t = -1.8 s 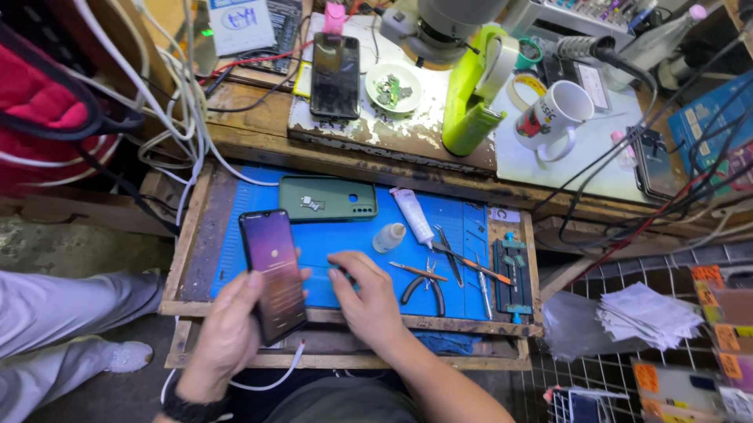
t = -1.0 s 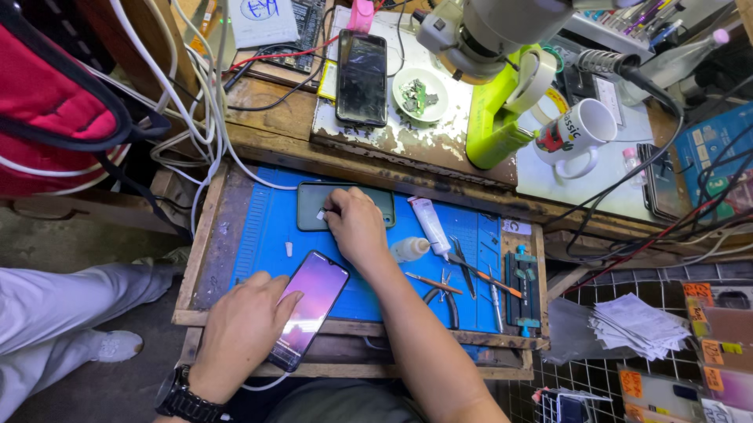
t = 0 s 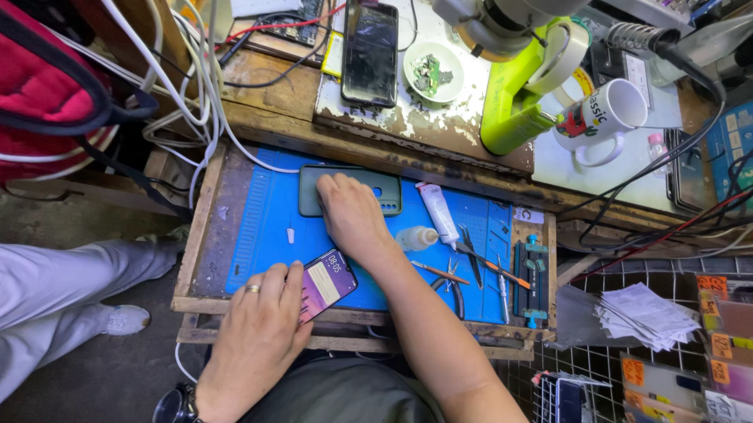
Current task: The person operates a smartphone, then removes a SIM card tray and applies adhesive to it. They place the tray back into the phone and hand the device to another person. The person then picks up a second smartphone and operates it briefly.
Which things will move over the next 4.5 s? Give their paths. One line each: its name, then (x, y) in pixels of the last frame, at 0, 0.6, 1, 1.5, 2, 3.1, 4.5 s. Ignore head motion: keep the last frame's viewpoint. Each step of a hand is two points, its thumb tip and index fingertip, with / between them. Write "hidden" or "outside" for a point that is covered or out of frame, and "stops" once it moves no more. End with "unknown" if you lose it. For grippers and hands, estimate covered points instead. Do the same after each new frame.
black smartphone with purple lock screen: (304, 296) (289, 314) (310, 335) (316, 346) (319, 352) (325, 353) (298, 351)
left hand: (307, 323)/(299, 260) (262, 343)/(282, 298) (278, 360)/(307, 326) (286, 361)/(314, 323) (289, 368)/(316, 333) (292, 371)/(321, 341) (253, 365)/(337, 324)
right hand: (325, 197)/(327, 193) (354, 276)/(354, 263) (354, 334)/(335, 319) (361, 358)/(342, 330) (365, 368)/(356, 340) (360, 349)/(355, 353) (448, 393)/(443, 386)

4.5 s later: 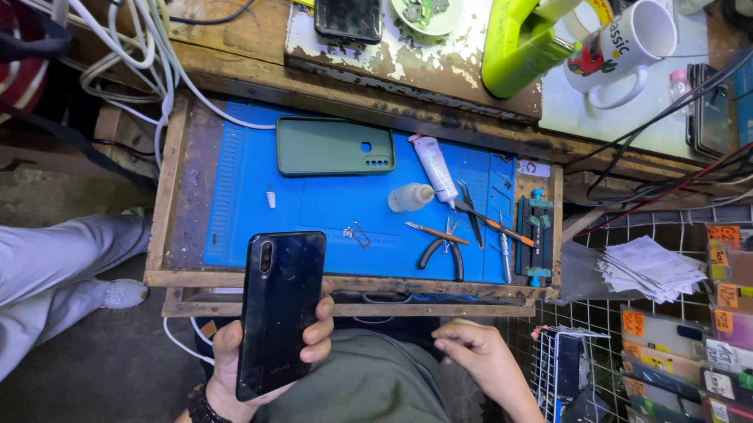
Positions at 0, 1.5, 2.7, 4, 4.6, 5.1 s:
black smartphone with purple lock screen: (280, 313) (318, 325) (268, 274) (233, 262) stops
black SIM card tray: (360, 235) (360, 235) (360, 235) (294, 211) (271, 221) (300, 228)
small strip of clear tape: hidden (562, 29) (384, 244) (344, 212) (367, 201) (345, 213)
left hand: (229, 330)/(323, 283) (309, 338)/(295, 266) (261, 299)/(277, 222) (282, 219)/(282, 205) (252, 230)/(259, 220) (286, 235)/(289, 237)
right hand: (443, 346)/(438, 339) (585, 21)/(572, 26) (394, 265)/(405, 239) (351, 247)/(346, 211) (359, 230)/(371, 200) (346, 241)/(349, 210)

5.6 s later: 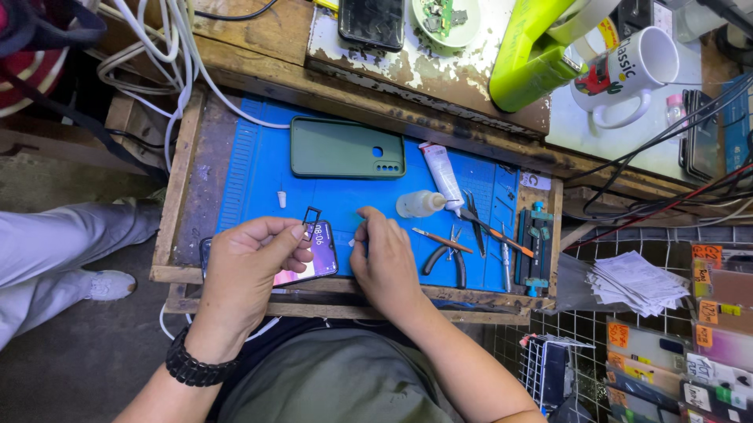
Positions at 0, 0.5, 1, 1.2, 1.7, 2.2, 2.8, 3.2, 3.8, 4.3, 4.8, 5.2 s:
black smartphone with purple lock screen: (280, 258) (280, 258) (280, 258) (280, 258) (280, 258) (280, 258) (280, 258) (280, 258) (280, 258) (284, 253) (229, 192) (240, 214)
black SIM card tray: (311, 220) (306, 221) (312, 230) (312, 231) (321, 233) (323, 236) (325, 241) (329, 250) (357, 273) (369, 253) (370, 251) (379, 258)
small white SIM card: (352, 242) (343, 243) (333, 244) (330, 245) (328, 240) (327, 248) (327, 251) (329, 257) (354, 281) (365, 260) (366, 259) (374, 265)
small strip of clear tape: (356, 213) (354, 217) (353, 199) (359, 199) (349, 210) (344, 214) (349, 222) (348, 222) (369, 242) (378, 224) (380, 222) (391, 237)
left hand: (299, 230)/(307, 231) (299, 233)/(304, 230) (309, 240)/(314, 235) (309, 239)/(314, 236) (322, 247)/(327, 240) (319, 248)/(323, 241) (324, 254)/(327, 242) (324, 266)/(328, 251) (334, 283)/(332, 269) (280, 292)/(276, 220) (218, 244)/(195, 160) (239, 266)/(203, 179)
right hand: (360, 245)/(359, 210) (357, 248)/(361, 220) (340, 241)/(349, 211) (341, 241)/(354, 217) (338, 241)/(349, 219) (333, 250)/(344, 223) (334, 252)/(345, 224) (333, 265)/(342, 225) (362, 288)/(375, 244) (366, 267)/(382, 226) (368, 265)/(382, 222) (377, 272)/(395, 238)

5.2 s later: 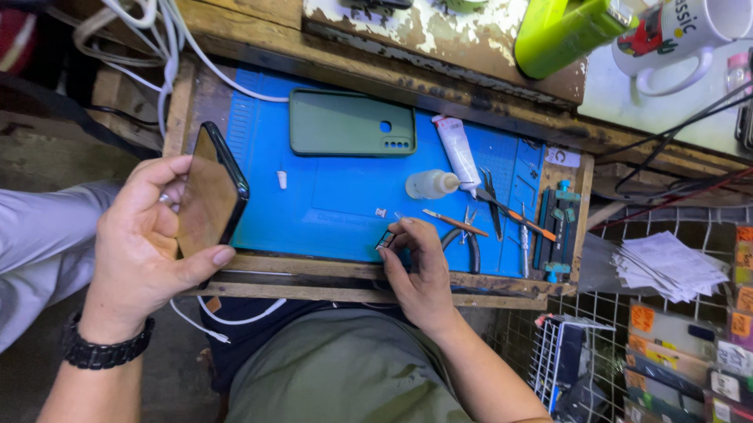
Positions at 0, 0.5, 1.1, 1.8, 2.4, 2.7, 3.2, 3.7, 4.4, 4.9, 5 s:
black smartphone with purple lock screen: (212, 202) (281, 238) (288, 264) (299, 266) (292, 257) (292, 251) (297, 263) (302, 261) (306, 263) (286, 256) (285, 255)
black SIM card tray: (386, 240) (410, 247) (431, 251) (379, 249) (347, 250) (345, 245) (347, 243) (353, 232) (352, 238) (320, 221) (318, 219)
small white SIM card: (380, 247) (402, 252) hidden hidden hidden hidden hidden hidden hidden hidden hidden
small strip of clear tape: (399, 217) (423, 228) (411, 231) (393, 235) (358, 234) (348, 230) (353, 222) (354, 209) (363, 216) (401, 204) (393, 200)
left hand: (230, 252)/(188, 156) (279, 269)/(267, 200) (272, 278)/(296, 251) (279, 284)/(306, 258) (284, 280)/(309, 247) (281, 278)/(309, 242) (282, 279)/(309, 241) (288, 273)/(314, 231) (304, 273)/(319, 230) (280, 292)/(287, 220) (279, 296)/(292, 218)
right hand: (384, 254)/(403, 220) (406, 260)/(429, 235) (425, 265)/(460, 251) (378, 267)/(407, 241) (353, 262)/(361, 235) (351, 256)/(357, 230) (351, 255)/(357, 222) (354, 244)/(358, 211) (360, 249)/(365, 215) (398, 228)/(405, 202) (391, 226)/(397, 197)

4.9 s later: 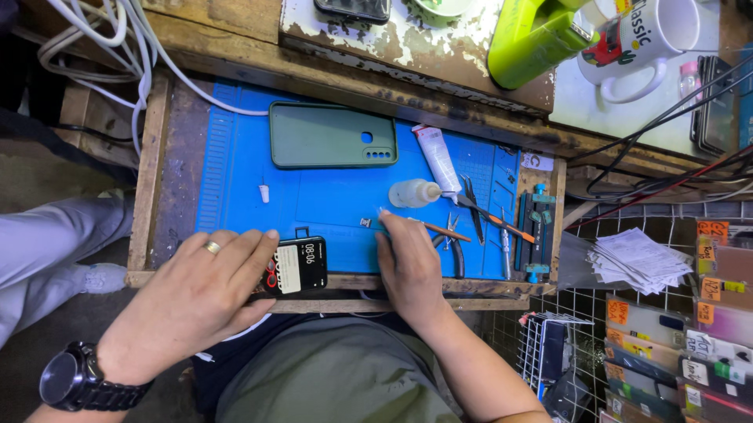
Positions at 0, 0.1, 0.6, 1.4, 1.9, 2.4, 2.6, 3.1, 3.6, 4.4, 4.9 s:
black SIM card tray: (302, 233) (301, 232) (301, 235) hidden hidden hidden hidden hidden (322, 244) stops
small white SIM card with red markings: (365, 222) (365, 222) (345, 224) (309, 226) hidden hidden hidden hidden (322, 241) stops
small strip of clear tape: (381, 213) (374, 209) (356, 209) (300, 217) (301, 209) (295, 218) (302, 215) stops
left hand: (266, 306)/(270, 234) (265, 310)/(275, 231) (265, 313)/(279, 234) (269, 312)/(285, 236) (267, 313)/(287, 236) (268, 312)/(288, 238) (272, 312)/(291, 238) (273, 311)/(294, 237) stops
right hand: (380, 236)/(385, 211) (374, 234)/(377, 206) (363, 233)/(361, 207) (315, 238)/(309, 217) (314, 237)/(309, 203) (310, 241)/(301, 216) (318, 240)/(310, 212) (318, 239)/(315, 208) (323, 233)/(318, 216) (321, 237)/(315, 215) (323, 232)/(316, 209)

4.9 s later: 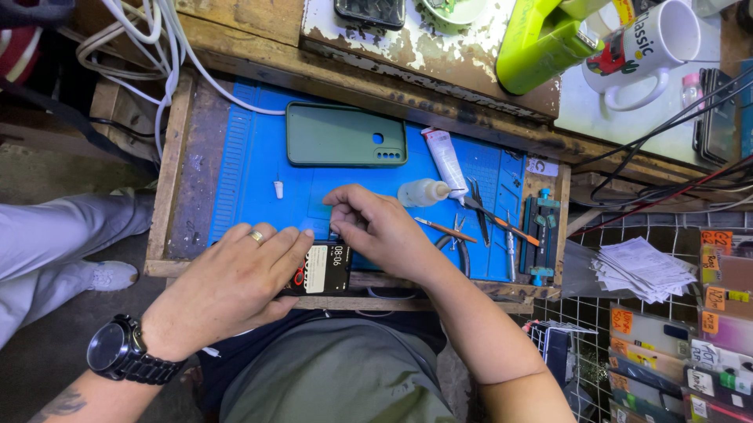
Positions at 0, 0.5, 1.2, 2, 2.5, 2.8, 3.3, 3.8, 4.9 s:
black smartphone with purple lock screen: (292, 268) (292, 268) (291, 268) (290, 268) (289, 267) (290, 268) (289, 268) (292, 267) (293, 247)
small strip of clear tape: (319, 206) (320, 205) (320, 206) (319, 204) (321, 208) (321, 206) (320, 207) (321, 216) (368, 257)
left hand: (285, 304)/(311, 234) (289, 301)/(309, 235) (288, 302)/(307, 235) (288, 301)/(309, 233) (288, 300)/(305, 233) (288, 299)/(305, 234) (284, 301)/(309, 232) (290, 299)/(308, 233) (301, 288)/(310, 212)
right hand: (335, 227)/(329, 204) (337, 223)/(327, 206) (334, 224)/(327, 207) (336, 233)/(326, 206) (336, 230)/(331, 209) (336, 229)/(329, 207) (334, 228)/(327, 208) (337, 235)/(328, 216) (375, 276)/(381, 259)

